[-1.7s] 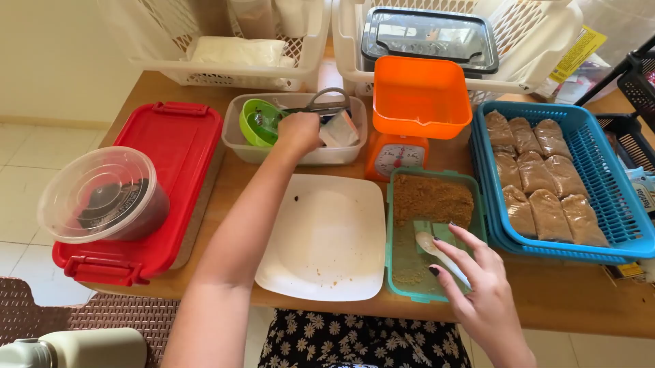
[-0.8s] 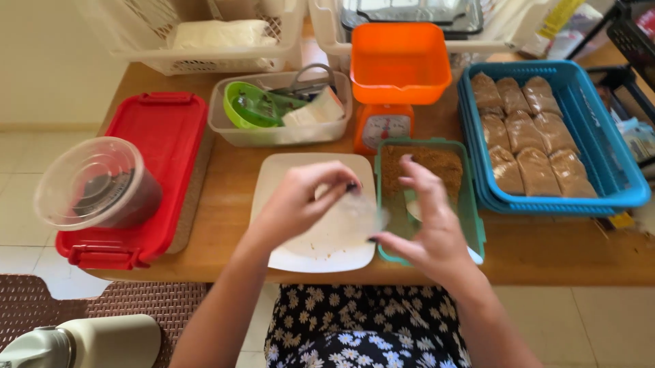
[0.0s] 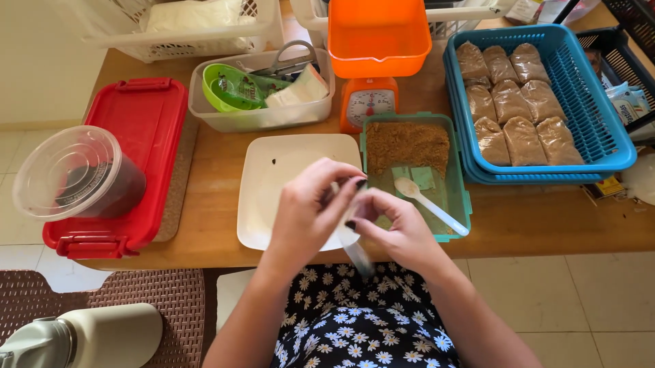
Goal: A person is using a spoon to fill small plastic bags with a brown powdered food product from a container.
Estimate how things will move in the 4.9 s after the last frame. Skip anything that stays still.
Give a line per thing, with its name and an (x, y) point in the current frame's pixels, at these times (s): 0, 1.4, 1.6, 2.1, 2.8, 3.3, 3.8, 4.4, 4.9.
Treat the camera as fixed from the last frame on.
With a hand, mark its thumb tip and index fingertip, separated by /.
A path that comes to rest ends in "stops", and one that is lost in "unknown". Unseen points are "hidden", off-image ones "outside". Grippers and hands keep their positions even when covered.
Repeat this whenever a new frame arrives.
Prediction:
small clear plastic bag: (350, 237) (366, 192) (363, 190) (352, 190) (368, 182) (377, 188) (378, 180) (379, 181) (386, 181)
left hand: (358, 181)/(365, 177) (286, 197)/(289, 174) (279, 194)/(280, 173) (275, 186)/(269, 171) (369, 192)/(361, 170) (368, 179)/(370, 178) (390, 193)/(377, 186) (373, 188)/(373, 183) (378, 186)/(380, 182)
right hand: (349, 225)/(349, 217) (453, 187)/(447, 183) (450, 186)/(444, 182) (438, 190)/(433, 177) (370, 202)/(373, 188) (393, 187)/(389, 190) (391, 188)/(388, 192) (394, 190)/(392, 192) (401, 188)/(398, 191)

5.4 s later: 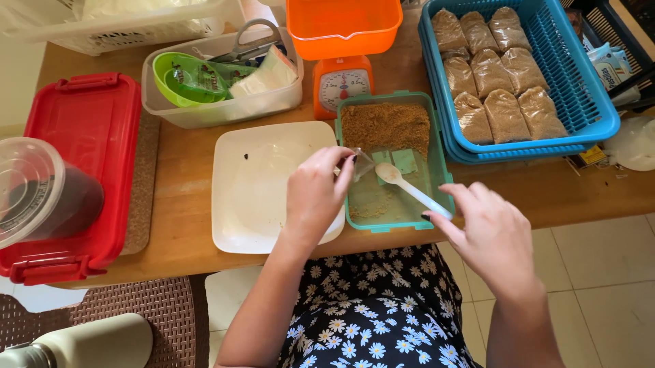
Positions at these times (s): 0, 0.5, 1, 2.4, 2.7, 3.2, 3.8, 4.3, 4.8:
small clear plastic bag: (359, 164) (350, 159) (349, 145) (349, 132) (352, 132) (359, 133) (344, 128) (335, 128) (344, 120)
white plastic spoon: (412, 190) (407, 185) (390, 180) (405, 137) (403, 133) (402, 129) (369, 110) (364, 103) (398, 147)
left hand: (351, 160)/(353, 156) (340, 155)/(343, 150) (340, 142)/(342, 132) (345, 120)/(344, 119) (349, 114)/(351, 112) (358, 113)/(363, 110) (346, 104)/(347, 104) (330, 105)/(333, 103) (335, 104)/(338, 101)
right hand: (429, 215)/(443, 192) (419, 205)/(428, 190) (395, 194)/(399, 185) (425, 155)/(420, 141) (427, 148)/(420, 136) (427, 136)/(421, 128) (393, 102)/(390, 117) (391, 91)/(379, 95) (416, 154)/(421, 150)

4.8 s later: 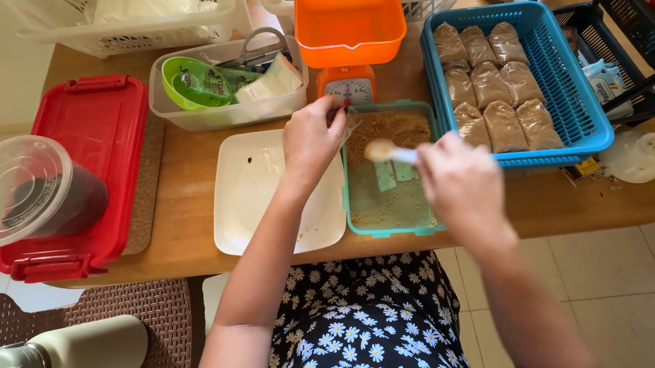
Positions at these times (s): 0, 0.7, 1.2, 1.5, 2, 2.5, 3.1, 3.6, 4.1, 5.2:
white plastic spoon: (401, 154) (382, 175) (381, 160) (385, 157) (411, 135) (393, 137) (369, 121) (382, 119) (385, 177) (382, 159)
left hand: (340, 112)/(343, 109) (343, 116)/(347, 113) (343, 115)/(346, 113) (343, 114)/(345, 112) (350, 116)/(351, 114) (354, 119)/(355, 117) (341, 112)/(343, 113) stops
right hand: (419, 162)/(423, 158) (392, 187)/(393, 181) (390, 172)/(392, 164) (397, 173)/(397, 160) (431, 153)/(428, 140) (414, 147)/(407, 137) (388, 109)/(381, 113) (411, 113)/(397, 115) (400, 184)/(403, 179) (394, 171)/(400, 165)

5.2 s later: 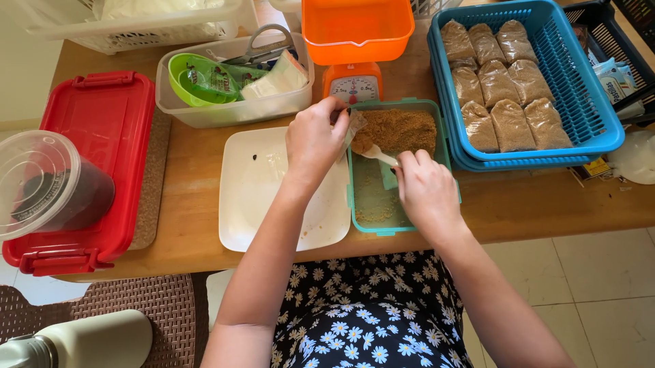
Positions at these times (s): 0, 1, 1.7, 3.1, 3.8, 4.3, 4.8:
white plastic spoon: (386, 158) (403, 146) (387, 128) (399, 165) (384, 161) (388, 157) (389, 158)
right hand: (397, 171)/(404, 164) (419, 161)/(423, 150) (404, 138)/(404, 127) (413, 177)/(417, 172) (394, 176)/(397, 166) (397, 171)/(401, 163) (402, 172)/(404, 164)

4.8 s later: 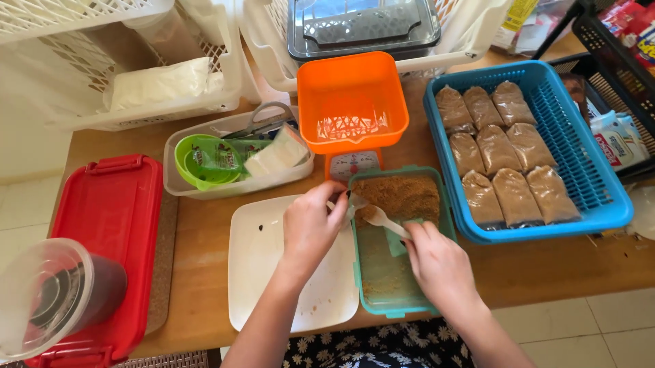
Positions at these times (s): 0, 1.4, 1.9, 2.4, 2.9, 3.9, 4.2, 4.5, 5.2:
white plastic spoon: (393, 226) (392, 210) (381, 199) (367, 199) (399, 196) (385, 220) (389, 223) (393, 221) (400, 217)
right hand: (407, 241)/(408, 232) (418, 223)/(412, 212) (403, 200)/(402, 195) (383, 186)/(382, 187) (423, 203)/(420, 195) (397, 232)/(403, 228) (403, 237)/(408, 233) (407, 236)/(412, 229) (419, 235)/(421, 224)

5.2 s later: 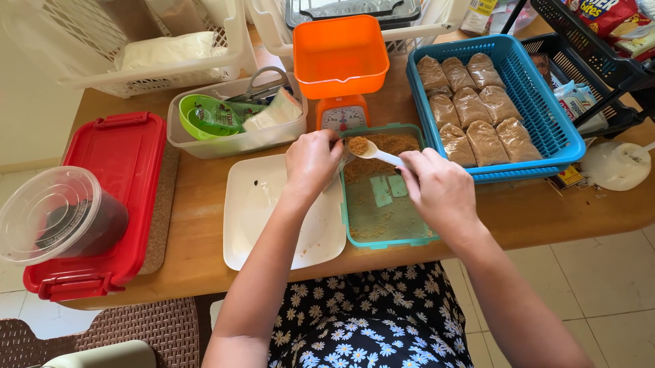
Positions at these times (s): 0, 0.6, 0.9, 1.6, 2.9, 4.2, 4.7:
white plastic spoon: (385, 156) (376, 154) (354, 152) (383, 142) (382, 174) (397, 154) (392, 154)
right hand: (402, 171)/(404, 162) (391, 159)/(392, 153) (368, 146)/(366, 145) (398, 151)/(399, 144) (396, 189)/(398, 182) (418, 170)/(415, 158) (416, 169)/(411, 156)

